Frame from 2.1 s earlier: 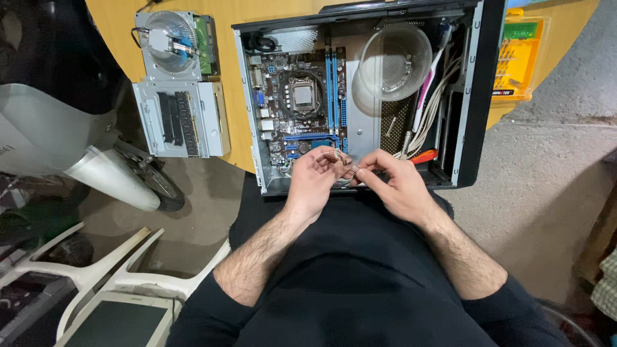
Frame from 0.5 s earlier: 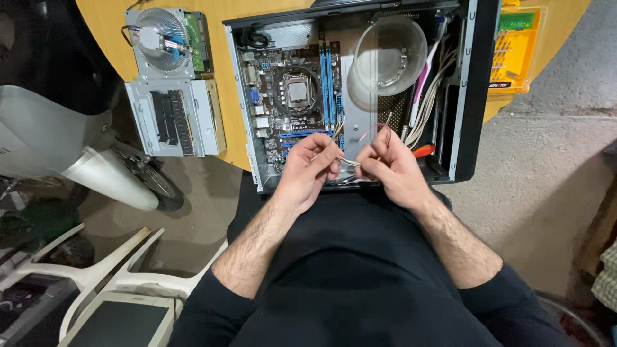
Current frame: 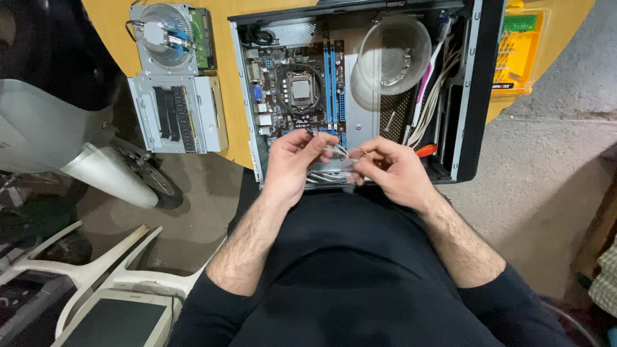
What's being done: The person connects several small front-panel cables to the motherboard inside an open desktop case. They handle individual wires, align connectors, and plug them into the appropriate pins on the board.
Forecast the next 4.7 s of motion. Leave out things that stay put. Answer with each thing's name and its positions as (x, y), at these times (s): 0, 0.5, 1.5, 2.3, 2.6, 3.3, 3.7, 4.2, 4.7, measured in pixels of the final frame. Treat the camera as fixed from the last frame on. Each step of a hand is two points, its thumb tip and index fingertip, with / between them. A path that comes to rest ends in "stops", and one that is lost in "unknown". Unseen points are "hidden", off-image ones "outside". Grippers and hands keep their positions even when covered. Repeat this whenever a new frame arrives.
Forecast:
bundle of front-panel wires: (344, 157) (346, 166) (345, 168) (363, 168) (360, 161) (346, 152) (342, 152) (361, 155) (364, 147)
left hand: (325, 137)/(327, 142) (313, 148)/(319, 146) (344, 172)/(344, 160) (331, 176)/(325, 170) (331, 148)/(319, 157) (331, 150)/(344, 160) (323, 147)/(340, 144) (328, 155)/(334, 149) (343, 141)/(345, 134)
right hand: (354, 166)/(351, 161) (389, 141)/(383, 162) (363, 170)/(354, 164) (396, 150)/(390, 149) (386, 148)/(383, 148) (353, 178)/(345, 172) (347, 153)/(363, 167) (369, 138)/(355, 145) (358, 169)/(384, 148)

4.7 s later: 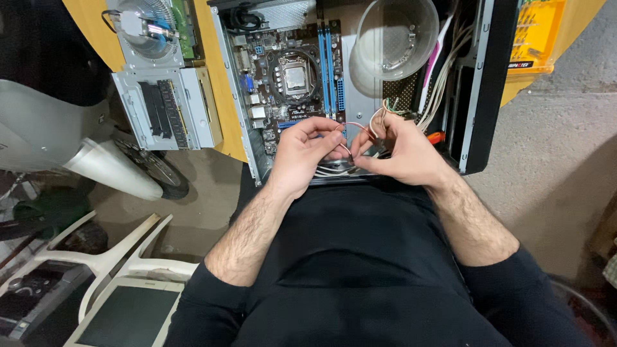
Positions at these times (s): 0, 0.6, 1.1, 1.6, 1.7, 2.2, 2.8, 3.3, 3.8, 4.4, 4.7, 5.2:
bundle of front-panel wires: (362, 140) (361, 140) (357, 169) (352, 169) stops
left hand: (340, 134)/(343, 126) (338, 133)/(339, 128) (330, 162)/(330, 160) (339, 142)/(330, 150) (340, 144)/(337, 148) (337, 147)/(331, 152) (337, 152)/(329, 147) (340, 151)/(331, 147) (339, 152)/(332, 147) (342, 149)/(331, 147) (345, 142)/(337, 147) (350, 146)/(341, 149)
right hand: (356, 164)/(384, 141) (356, 162)/(381, 139) (352, 169)/(369, 165) (357, 188)/(364, 185) (359, 182)/(366, 182) stops

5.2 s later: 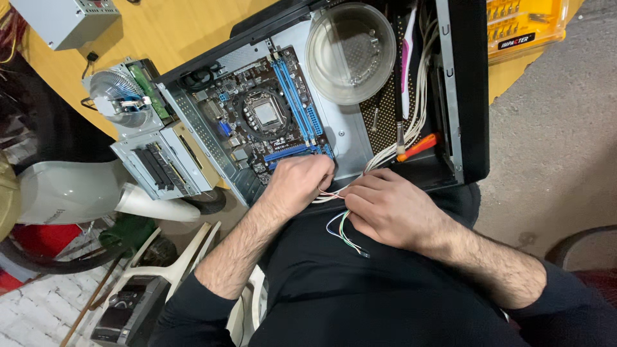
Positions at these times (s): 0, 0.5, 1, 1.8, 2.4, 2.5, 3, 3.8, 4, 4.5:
bundle of front-panel wires: (338, 197) (340, 198) (336, 197) (335, 189) stops
right hand: (347, 213)/(352, 207) (349, 213)/(352, 209) (345, 211)/(348, 195) (344, 205)/(343, 164) (344, 205)/(343, 158) (344, 205)/(340, 164) (350, 205)/(342, 168) (346, 199)/(344, 172) (348, 202)/(345, 173) (352, 210)/(344, 179)

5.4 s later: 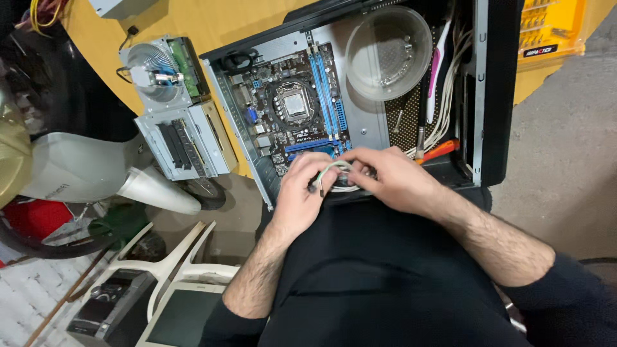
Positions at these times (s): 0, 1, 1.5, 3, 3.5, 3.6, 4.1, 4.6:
bundle of front-panel wires: (339, 170) (349, 168) (349, 167) (374, 166) (373, 169) (372, 173) (371, 176) (369, 180)
left hand: (336, 172)/(339, 171) (353, 175)/(349, 162) (340, 164)/(344, 161) (337, 158)/(332, 158) (335, 157)/(330, 157) (335, 158)/(332, 156) (335, 156)/(332, 154) (305, 195)/(302, 195)
right hand: (350, 178)/(340, 163) (359, 162)/(358, 145) (347, 183)/(348, 147) (381, 125)/(393, 120) (380, 132)/(387, 128) (377, 141)/(386, 134) (391, 148)/(390, 146) (399, 150)/(399, 150)

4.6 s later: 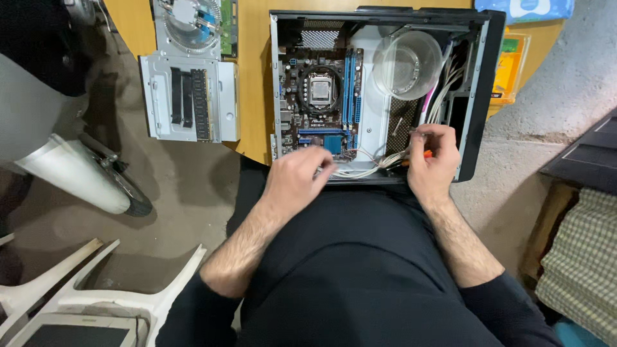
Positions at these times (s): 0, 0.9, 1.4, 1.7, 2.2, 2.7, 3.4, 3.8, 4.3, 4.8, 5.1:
bundle of front-panel wires: (386, 160) (388, 162) (382, 159) (372, 156) (375, 146) (382, 150) (385, 152) (381, 151) (376, 153) (374, 154) (381, 152)
left hand: (330, 164)/(330, 162) (331, 181)/(324, 182) (331, 184)/(323, 182) (369, 163)/(358, 145) (377, 141)/(374, 137) (376, 146)/(374, 145) (381, 143)/(358, 131) (377, 149)/(368, 130) (372, 145)/(355, 132) stops
right hand: (417, 134)/(419, 133) (416, 137)/(416, 138) (390, 145)/(392, 139) (376, 149)/(386, 146) (376, 147)/(376, 143) (382, 144)/(379, 149) (382, 145)/(382, 153) (378, 148)/(378, 153) (379, 148)/(376, 150) (379, 149)/(374, 151) (388, 139)/(382, 138)

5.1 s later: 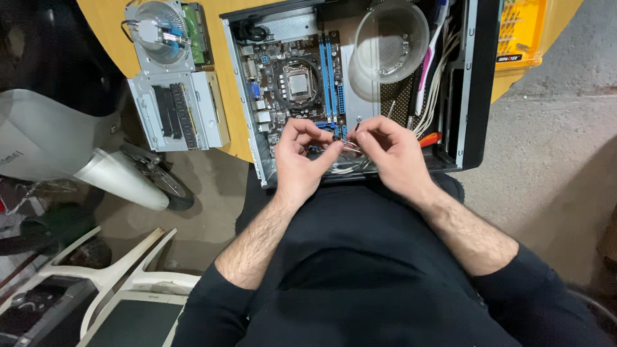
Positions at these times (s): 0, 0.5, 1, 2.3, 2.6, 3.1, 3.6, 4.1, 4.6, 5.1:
left hand: (341, 143)/(317, 134) (336, 139)/(312, 133) (337, 143)/(321, 139) (324, 137)/(316, 131) (325, 141)/(317, 132) (319, 136)/(314, 128) (324, 146)/(327, 132) (322, 146)/(320, 133) (327, 150)/(330, 142) (332, 150)/(339, 152)
right hand: (354, 135)/(348, 135) (355, 140)/(350, 142) (374, 126)/(369, 132) (354, 156)/(357, 137) (345, 156)/(337, 126) (351, 159)/(348, 144) (358, 135)/(356, 135) (358, 135)/(358, 138) (345, 148)/(349, 138) (349, 153)/(351, 153)

